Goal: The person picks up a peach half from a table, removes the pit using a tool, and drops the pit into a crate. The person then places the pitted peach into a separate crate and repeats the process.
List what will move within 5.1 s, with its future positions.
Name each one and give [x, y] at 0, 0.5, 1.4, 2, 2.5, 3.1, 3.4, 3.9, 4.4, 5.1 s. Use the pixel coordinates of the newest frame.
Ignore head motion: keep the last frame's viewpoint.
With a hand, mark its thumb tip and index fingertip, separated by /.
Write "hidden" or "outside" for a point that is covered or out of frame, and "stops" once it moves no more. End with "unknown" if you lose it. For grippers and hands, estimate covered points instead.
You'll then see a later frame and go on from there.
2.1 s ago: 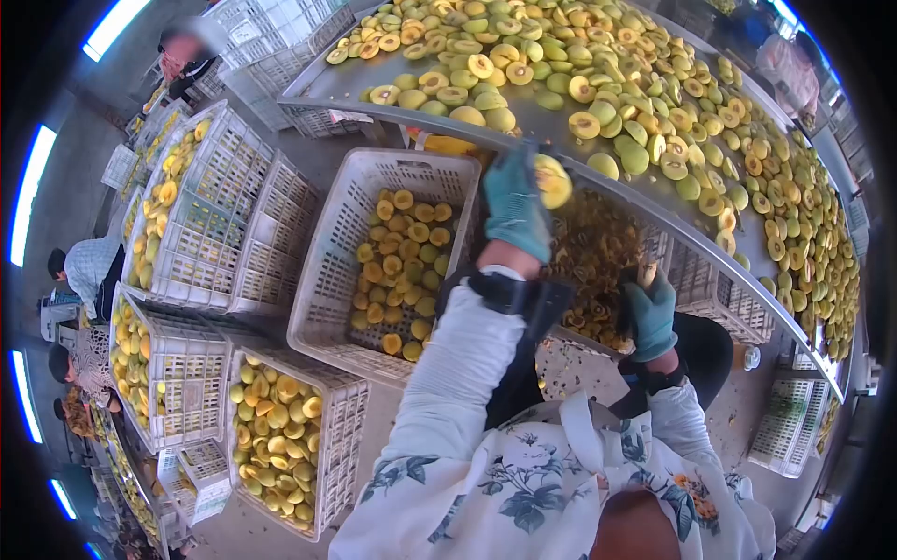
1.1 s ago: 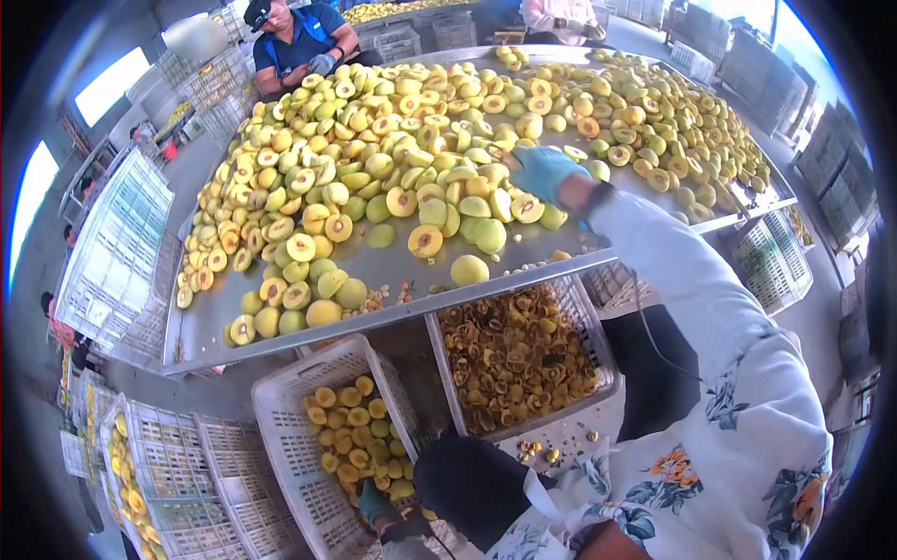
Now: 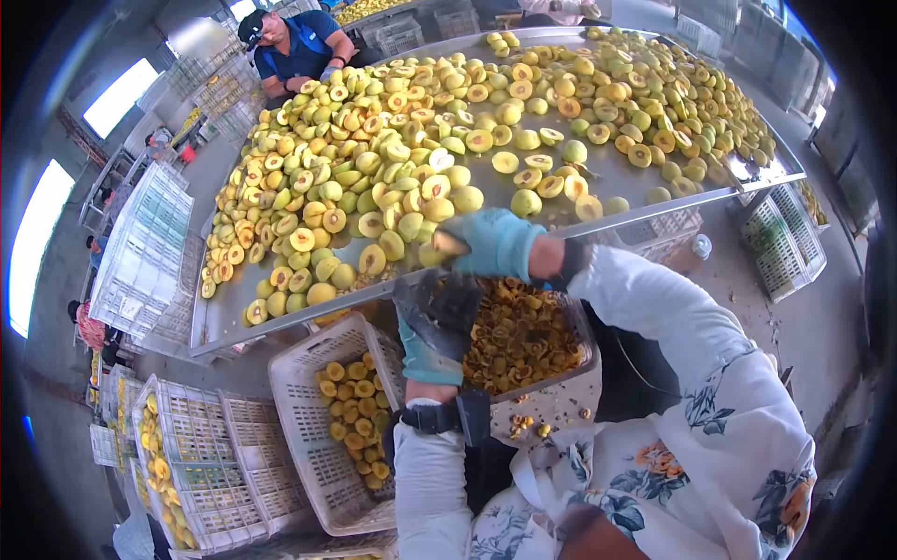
wooden-handled pitting tool: [448, 242] [494, 299] [481, 315] [483, 322] [488, 323] [489, 317] [490, 318] [505, 324] [531, 322] [525, 325]
peach half: hidden [467, 298] [463, 297] [470, 302] [476, 305] [478, 300] [479, 298] [453, 315] hidden hidden
left hand: [442, 290]/[436, 273] [466, 288]/[463, 271] [434, 283]/[446, 275] [451, 291]/[458, 270] [457, 273]/[468, 276] [474, 280]/[482, 273] [451, 274]/[467, 274] [424, 285]/[452, 284] [310, 360]/[304, 360] [393, 259]/[368, 250]
right hand: [458, 268]/[448, 235] [510, 319]/[506, 286] [491, 339]/[484, 324] [492, 348]/[490, 323] [496, 350]/[486, 337] [494, 345]/[483, 331] [495, 344]/[483, 335] [511, 351]/[497, 345] [547, 345]/[546, 335] [535, 352]/[530, 341]

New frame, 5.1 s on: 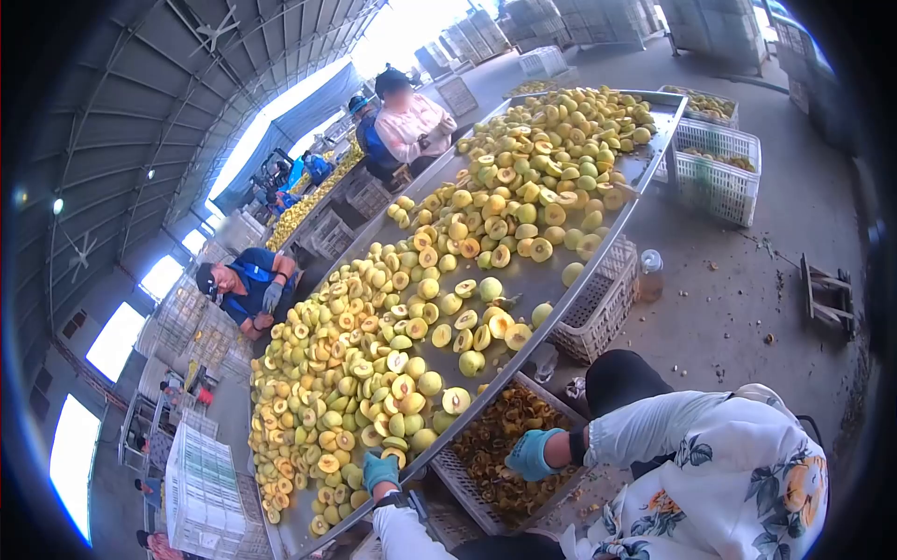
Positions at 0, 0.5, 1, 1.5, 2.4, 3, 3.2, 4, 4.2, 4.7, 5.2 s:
wooden-handled pitting tool: [510, 459] [488, 457] [478, 460] [466, 468] [471, 475] [468, 482] [475, 491] [497, 469] [481, 461] [462, 463] [460, 449]
peach half: [392, 458] [398, 464] [424, 481] [414, 480] [429, 473] [433, 476] [425, 484] hidden hidden hidden hidden
peach half: [423, 440] [423, 440] [423, 440] [423, 440] [423, 440] [423, 440] [423, 440] [421, 431] [398, 447] [439, 471] [455, 468]
left hand: [396, 455]/[376, 455] [386, 460]/[395, 454] [443, 462]/[426, 460] [442, 465]/[428, 458] [428, 466]/[431, 457] [426, 468]/[438, 456] [426, 478]/[428, 468] [431, 430]/[411, 435] [402, 437]/[393, 438] [456, 463]/[438, 454] [439, 457]/[444, 446]
right hand: [528, 474]/[523, 466] [507, 467]/[503, 455] [498, 470]/[494, 456] [482, 478]/[475, 459] [482, 489]/[480, 473] [477, 498]/[474, 500] [487, 507]/[476, 499] [514, 478]/[508, 472] [499, 469]/[492, 456] [481, 472]/[476, 456] [467, 468]/[467, 449]

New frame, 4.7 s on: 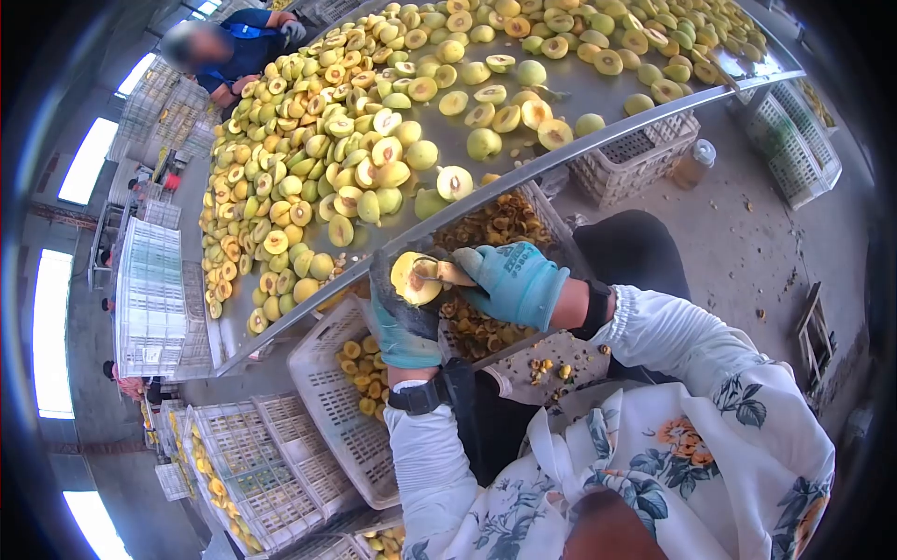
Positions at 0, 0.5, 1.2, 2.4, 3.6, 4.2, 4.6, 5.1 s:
wooden-handled pitting tool: [448, 273] [449, 251] [451, 279] [454, 297] [467, 311] [502, 316] [500, 314] [471, 269]
peach half: [415, 277] [438, 277] [421, 279] [427, 282] [394, 289] hidden hidden hidden
pale peach half: [454, 182] [454, 182] [454, 182] [454, 182] [454, 182] [454, 182] [436, 170] [428, 272]
left hand: [440, 271]/[418, 251] [420, 256]/[429, 242] [384, 267]/[406, 251] [410, 272]/[393, 258] [423, 279]/[393, 270] [398, 198]/[372, 200] [433, 161]/[421, 160] [439, 259]/[425, 242]
right hand: [470, 292]/[469, 267] [453, 281]/[459, 254] [470, 298]/[471, 274] [461, 325]/[462, 321] [488, 332]/[482, 313] [521, 337]/[519, 327] [521, 335]/[517, 325] [489, 289]/[490, 267]

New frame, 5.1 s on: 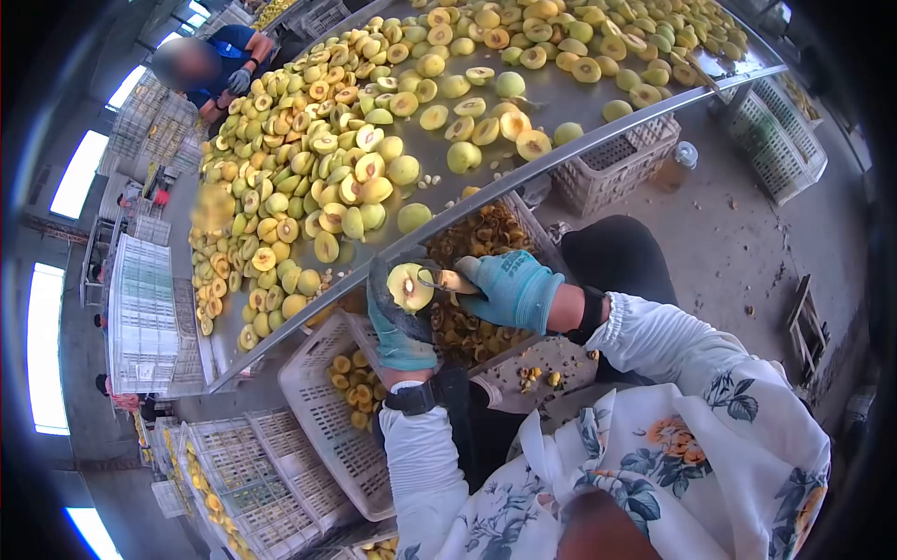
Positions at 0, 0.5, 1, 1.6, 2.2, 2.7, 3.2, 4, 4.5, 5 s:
wooden-handled pitting tool: [451, 281] [445, 291] [445, 301] [446, 307] [452, 316] [449, 308] [452, 321] [473, 318] [459, 335] [453, 261]
pale peach half: [409, 286] [422, 286] [427, 295] [424, 299] [429, 307] [426, 293] [436, 293] hidden hidden hidden
peach half: [371, 216] [371, 216] [371, 216] [371, 216] [371, 216] [371, 216] [371, 216] [371, 216] [340, 244] [430, 278]
left hand: [420, 273]/[406, 257] [403, 273]/[401, 250] [405, 268]/[433, 267] [425, 281]/[416, 260] [438, 288]/[435, 276] [404, 281]/[406, 269] [395, 267]/[418, 269] [284, 317]/[277, 319] [353, 249]/[330, 239] [447, 287]/[424, 252]
right hand: [469, 301]/[470, 279] [469, 313]/[467, 290] [468, 330]/[467, 312] [459, 330]/[462, 309] [465, 338]/[463, 316] [454, 339]/[452, 331] [465, 344]/[461, 348] [493, 331]/[493, 316] [479, 345]/[481, 329] [451, 290]/[442, 267]

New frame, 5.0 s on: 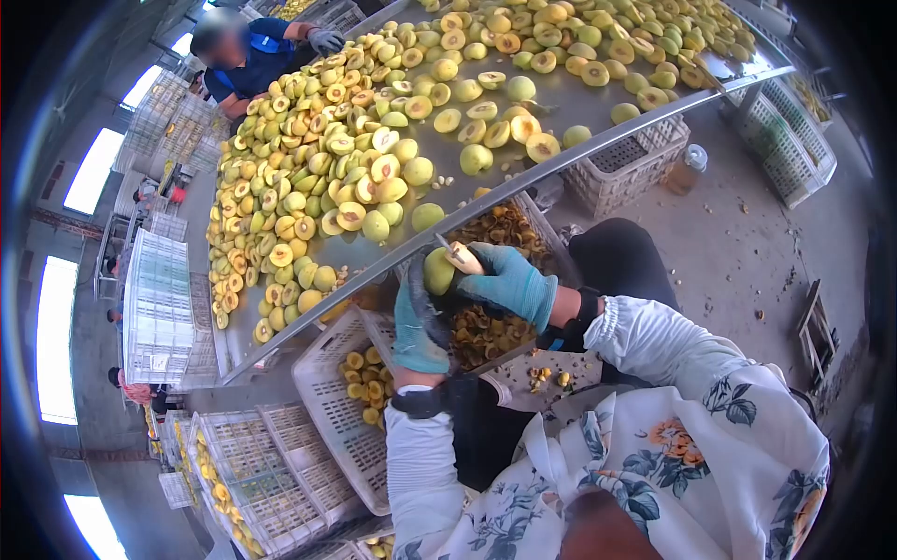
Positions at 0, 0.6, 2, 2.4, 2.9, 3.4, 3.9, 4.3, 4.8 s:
wooden-handled pitting tool: [462, 258] [458, 282] [458, 302] [460, 310] [500, 303] [483, 318] [453, 289] [452, 286] [459, 305]
peach half: [439, 270] [430, 277] [437, 280] [439, 289] [340, 344] hidden hidden hidden hidden
peach half: [376, 225] [376, 225] [376, 225] [376, 225] [376, 225] [376, 218] [407, 282] [429, 281] [439, 292]
left hand: [456, 282]/[436, 249] [394, 265]/[435, 261] [410, 278]/[415, 264] [417, 281]/[424, 264] [314, 323]/[326, 326] [391, 222]/[359, 208] [377, 266]/[407, 260] [398, 264]/[423, 258] [441, 276]/[431, 260]
right hand: [460, 285]/[452, 263] [474, 301]/[479, 278] [468, 330]/[468, 313] [471, 333]/[464, 317] [525, 314]/[524, 298] [506, 326]/[500, 313] [468, 309]/[474, 288] [470, 304]/[473, 285] [469, 327]/[474, 316]

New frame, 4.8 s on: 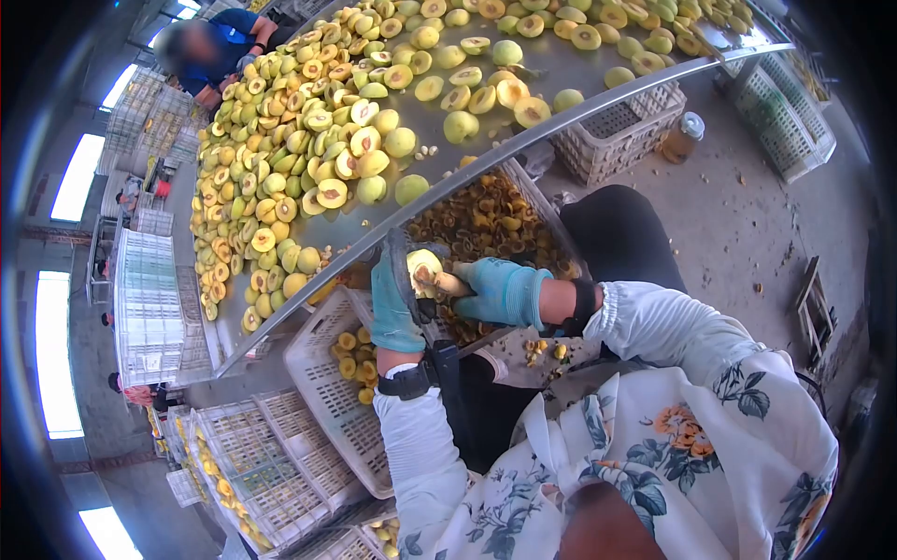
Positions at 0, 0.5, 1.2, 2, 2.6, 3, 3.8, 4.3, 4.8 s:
wooden-handled pitting tool: [447, 283] [442, 286] [488, 295] [491, 268] [419, 250] [367, 238] [422, 256] [424, 283] [422, 287]
peach half: [423, 270] [418, 271] [357, 285] hidden hidden hidden hidden hidden hidden
green-skinned peach half: [411, 190] [411, 190] [411, 190] [411, 190] [396, 232] [385, 266] [400, 282] stops
left hand: [426, 252]/[415, 235] [392, 252]/[390, 235] [331, 285]/[340, 260] [277, 366]/[272, 356] [350, 275]/[349, 260] [385, 271]/[382, 247] [406, 271]/[380, 253] [357, 282]/[380, 261] [351, 281]/[383, 263]
right hand: [459, 306]/[464, 293] [451, 318]/[453, 321] [489, 307]/[482, 291] [497, 285]/[502, 264] [385, 200]/[386, 187] [369, 269]/[372, 244] [429, 282]/[435, 252] [444, 300]/[445, 275] [437, 307]/[439, 282]

